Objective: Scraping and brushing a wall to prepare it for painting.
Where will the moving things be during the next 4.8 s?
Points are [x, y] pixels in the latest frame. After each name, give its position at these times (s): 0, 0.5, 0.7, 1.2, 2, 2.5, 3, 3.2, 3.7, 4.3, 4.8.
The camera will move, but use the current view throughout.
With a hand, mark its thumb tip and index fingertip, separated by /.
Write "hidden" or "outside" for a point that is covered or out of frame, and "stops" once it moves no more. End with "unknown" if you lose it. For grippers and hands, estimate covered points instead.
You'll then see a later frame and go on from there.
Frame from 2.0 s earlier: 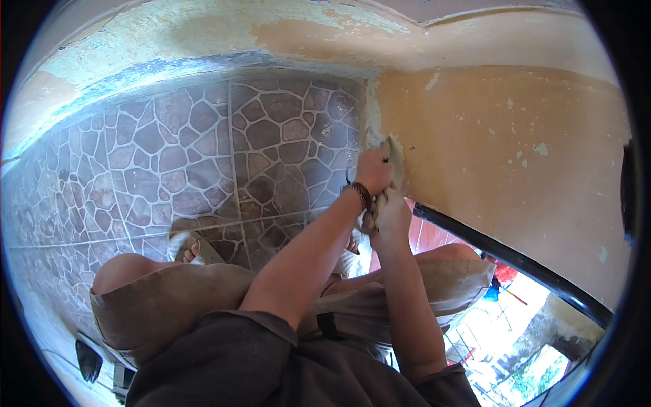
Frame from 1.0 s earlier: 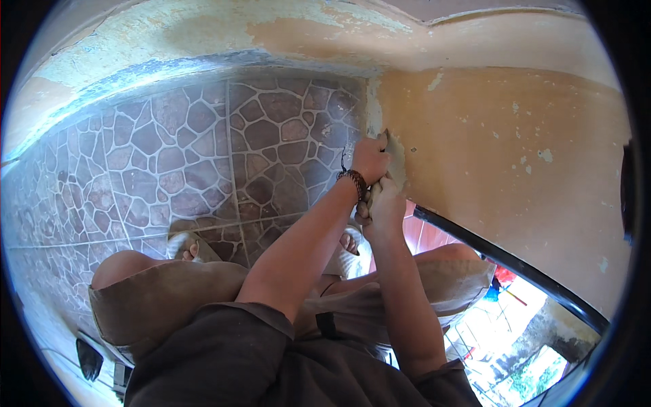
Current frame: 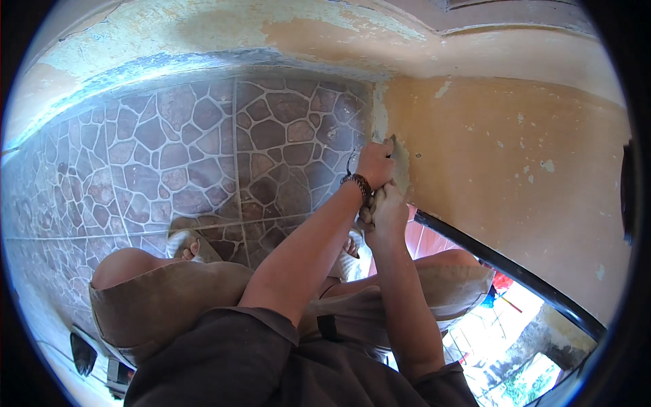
metal paint scraper with cream handle: [390, 179] [400, 188] [400, 189] [398, 176] [395, 182] [392, 171] [393, 186] [388, 176] [390, 185] [387, 187] [386, 177]
right hand: [385, 185]/[375, 176] [397, 193]/[390, 186] [397, 196]/[388, 193] [399, 182]/[389, 185] [393, 187]/[386, 186] [391, 179]/[381, 171] [391, 188]/[380, 184] [380, 182]/[373, 170] [386, 192]/[375, 182] [382, 191]/[373, 189] [385, 185]/[376, 183]

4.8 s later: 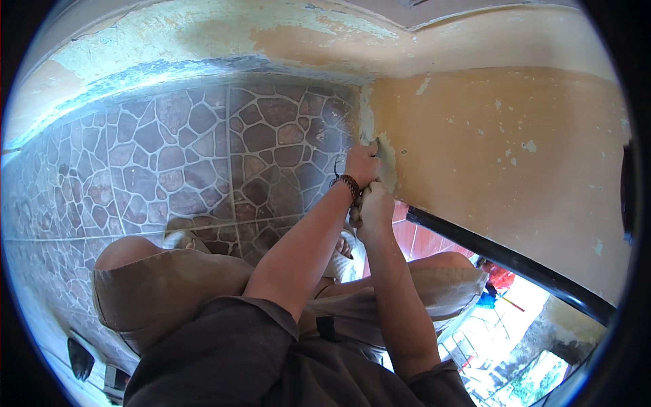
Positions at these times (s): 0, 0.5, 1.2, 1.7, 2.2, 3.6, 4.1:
metal paint scraper with cream handle: [374, 177] [375, 174] [367, 172] [341, 238] [353, 236] [378, 186] [375, 175]
left hand: [377, 163]/[376, 158] [375, 160]/[374, 156] [373, 152]/[373, 145] [395, 140]/[389, 132] [379, 138]/[378, 141] [382, 166]/[375, 168] [381, 157]/[376, 161]
right hand: [373, 185]/[364, 182] [374, 180]/[369, 184] [374, 174]/[363, 176] [343, 251]/[333, 260] [355, 246]/[347, 249] [375, 186]/[369, 176] [374, 173]/[368, 168]

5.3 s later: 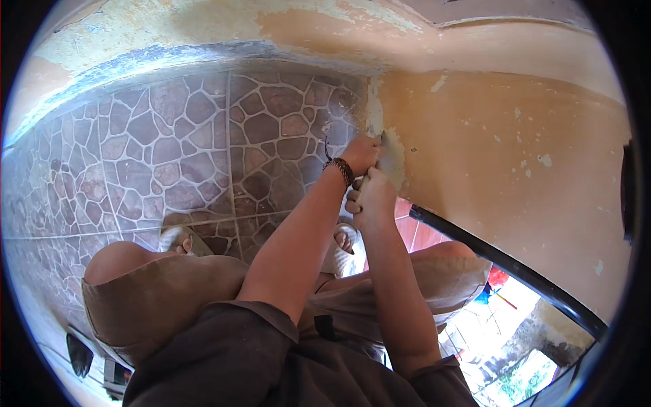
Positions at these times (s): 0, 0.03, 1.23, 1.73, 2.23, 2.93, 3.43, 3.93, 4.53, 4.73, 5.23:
metal paint scraper with cream handle: [374, 168] [376, 170] [381, 171] [383, 163] [363, 184] [383, 230] [408, 231] [405, 233] [398, 229] [397, 232] [390, 228]
left hand: [384, 152]/[379, 155] [384, 153]/[379, 156] [386, 151]/[380, 152] [390, 144]/[392, 139] [364, 150]/[367, 143] [393, 202]/[400, 215] [396, 214]/[392, 227] [403, 212]/[400, 208] [402, 205]/[400, 209] [400, 206]/[398, 210] [397, 206]/[394, 209]
right hand: [373, 171]/[369, 158] [372, 172]/[370, 159] [380, 173]/[375, 158] [387, 160]/[381, 152] [360, 178]/[349, 183] [380, 226]/[371, 234] [407, 229]/[402, 221] [401, 224]/[395, 219] [399, 214]/[390, 218] [399, 217]/[390, 218] [394, 213]/[388, 222]

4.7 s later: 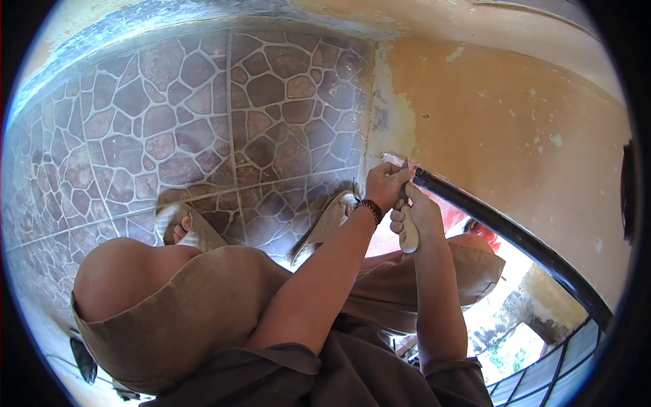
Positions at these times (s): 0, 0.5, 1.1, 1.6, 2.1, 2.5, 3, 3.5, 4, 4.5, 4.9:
metal paint scraper with cream handle: [406, 198] [399, 194] [401, 194] [418, 196] [406, 180] [414, 184] [409, 157] [467, 178] [473, 157] [438, 139] [460, 125]
left hand: [407, 172]/[404, 176] [404, 172]/[401, 175] [401, 165]/[398, 167] [410, 151]/[408, 137] [396, 141]/[393, 129] [391, 131]/[388, 119] [402, 122]/[401, 108] [429, 159]/[421, 127] [423, 126]/[407, 102] [457, 103]/[443, 82] [480, 103]/[464, 88]
right hand: [409, 183]/[398, 184] [403, 179]/[397, 188] [407, 175]/[398, 183] [425, 175]/[415, 176] [414, 162]/[407, 161] [423, 165]/[417, 163] [418, 137]/[410, 137] [474, 165]/[468, 149] [482, 139]/[472, 125] [451, 118]/[432, 126] [475, 97]/[451, 113]

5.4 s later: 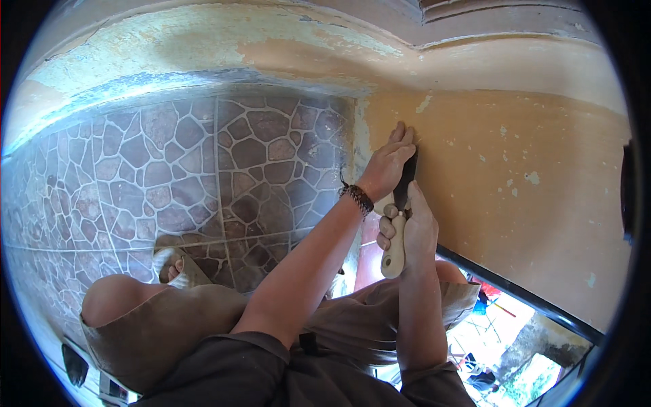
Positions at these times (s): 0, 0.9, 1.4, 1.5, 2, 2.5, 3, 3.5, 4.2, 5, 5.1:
metal paint scraper with cream handle: [401, 206] [413, 206] [402, 205] [405, 207] [411, 205] [411, 199] [408, 193] [415, 193] [416, 201] [412, 205] [419, 218]
left hand: [410, 152]/[409, 134] [417, 170]/[417, 174] [408, 164]/[408, 153] [417, 171]/[414, 157] [423, 185]/[419, 169] [425, 179]/[422, 183] [422, 173]/[422, 179] [425, 168]/[421, 174] [426, 174]/[425, 181] [424, 183]/[419, 185] [427, 182]/[419, 176]
right hand: [416, 186]/[399, 185] [426, 180]/[406, 191] [409, 194]/[397, 186] [413, 191]/[398, 184] [421, 188]/[404, 190] [423, 188]/[408, 188] [421, 181]/[406, 182] [427, 179]/[410, 175] [426, 181]/[410, 180] [423, 189]/[406, 186] [427, 197]/[410, 195]

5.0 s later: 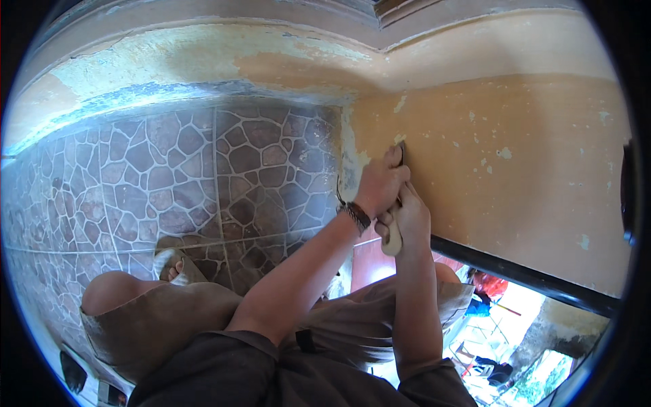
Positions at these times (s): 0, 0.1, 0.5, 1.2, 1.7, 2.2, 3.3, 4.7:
metal paint scraper with cream handle: [397, 197] [404, 208] [398, 204] [409, 224] [400, 214] [399, 207] [400, 211] [363, 215]
left hand: [406, 176]/[403, 180] [408, 174]/[401, 171] [406, 179]/[403, 174] [415, 190]/[409, 184] [412, 187]/[408, 179] [413, 181]/[411, 175] [410, 180]/[407, 173] [376, 197]/[384, 196]
right hand: [404, 181]/[389, 179] [408, 187]/[392, 187] [405, 189]/[391, 184] [415, 204]/[399, 199] [408, 197]/[393, 193] [407, 191]/[393, 184] [411, 192]/[394, 190] [373, 225]/[365, 208]

